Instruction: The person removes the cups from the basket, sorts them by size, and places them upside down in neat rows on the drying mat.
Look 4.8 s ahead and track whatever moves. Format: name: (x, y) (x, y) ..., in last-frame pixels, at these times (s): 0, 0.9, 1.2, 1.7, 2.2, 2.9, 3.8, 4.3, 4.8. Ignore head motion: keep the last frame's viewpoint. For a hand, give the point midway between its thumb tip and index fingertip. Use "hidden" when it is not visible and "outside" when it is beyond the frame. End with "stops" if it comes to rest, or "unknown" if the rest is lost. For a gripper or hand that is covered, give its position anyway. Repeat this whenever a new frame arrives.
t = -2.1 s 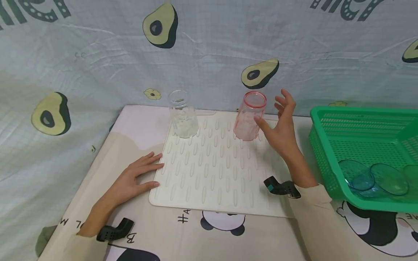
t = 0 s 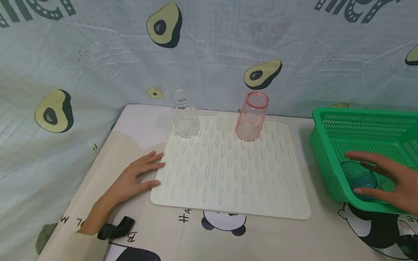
small blue glass: (359, 177) (358, 177) (362, 169) (371, 153) (338, 146) (261, 158) (244, 163) (238, 161) (234, 159)
right hand: (349, 173) (345, 179) (355, 171) (374, 149) (346, 144) (269, 157) (249, 164) (238, 165) (232, 162)

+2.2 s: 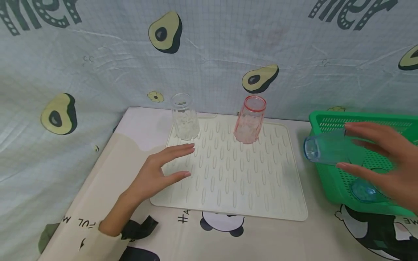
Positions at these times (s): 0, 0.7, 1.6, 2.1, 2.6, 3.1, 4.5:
small blue glass: (332, 148) (257, 160) (241, 164) (235, 162) (231, 160) (223, 148) (185, 147)
left hand: (189, 163) (229, 167) (226, 164) (225, 158) (222, 155) (177, 166) (160, 193)
right hand: (340, 146) (265, 159) (247, 165) (236, 167) (229, 164) (222, 151) (182, 146)

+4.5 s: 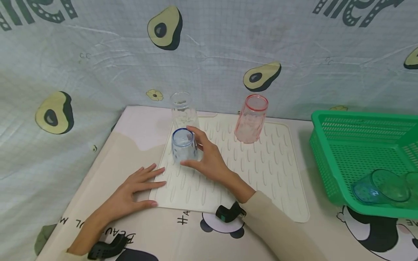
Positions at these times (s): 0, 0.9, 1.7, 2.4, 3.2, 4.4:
small blue glass: (185, 146) (184, 150) (182, 152) (177, 151) stops
right hand: (182, 146) (181, 149) (179, 152) (175, 151) (176, 147) (227, 141)

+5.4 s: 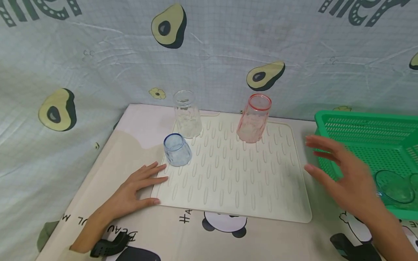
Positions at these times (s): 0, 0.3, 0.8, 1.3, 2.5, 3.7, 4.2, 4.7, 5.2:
small blue glass: (391, 188) (391, 188) (391, 188) (391, 188) (383, 188) hidden (375, 157) (337, 160) (291, 158)
right hand: (304, 154) (330, 161) (368, 163) (384, 169) (370, 182) unknown

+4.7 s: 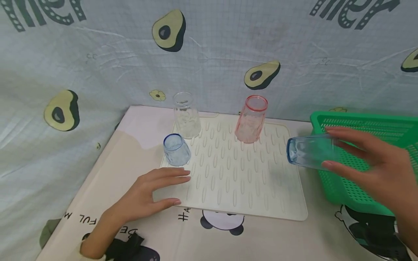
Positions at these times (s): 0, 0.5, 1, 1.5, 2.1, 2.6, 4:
small blue glass: (313, 152) (273, 151) (237, 156) (231, 160) (230, 169) (231, 163) (220, 142)
left hand: (182, 192) (204, 180) (217, 165) (217, 161) (221, 156) (214, 156) (163, 189)
right hand: (325, 149) (281, 152) (242, 156) (236, 158) (224, 172) (225, 167) (217, 144)

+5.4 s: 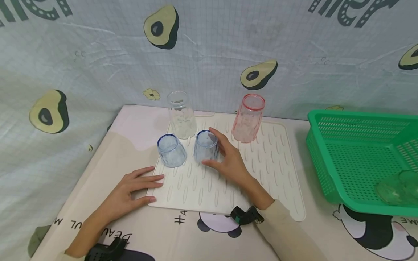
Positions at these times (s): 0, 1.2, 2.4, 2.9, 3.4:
right hand: (203, 147) (201, 145) (201, 146) (202, 144) (226, 134)

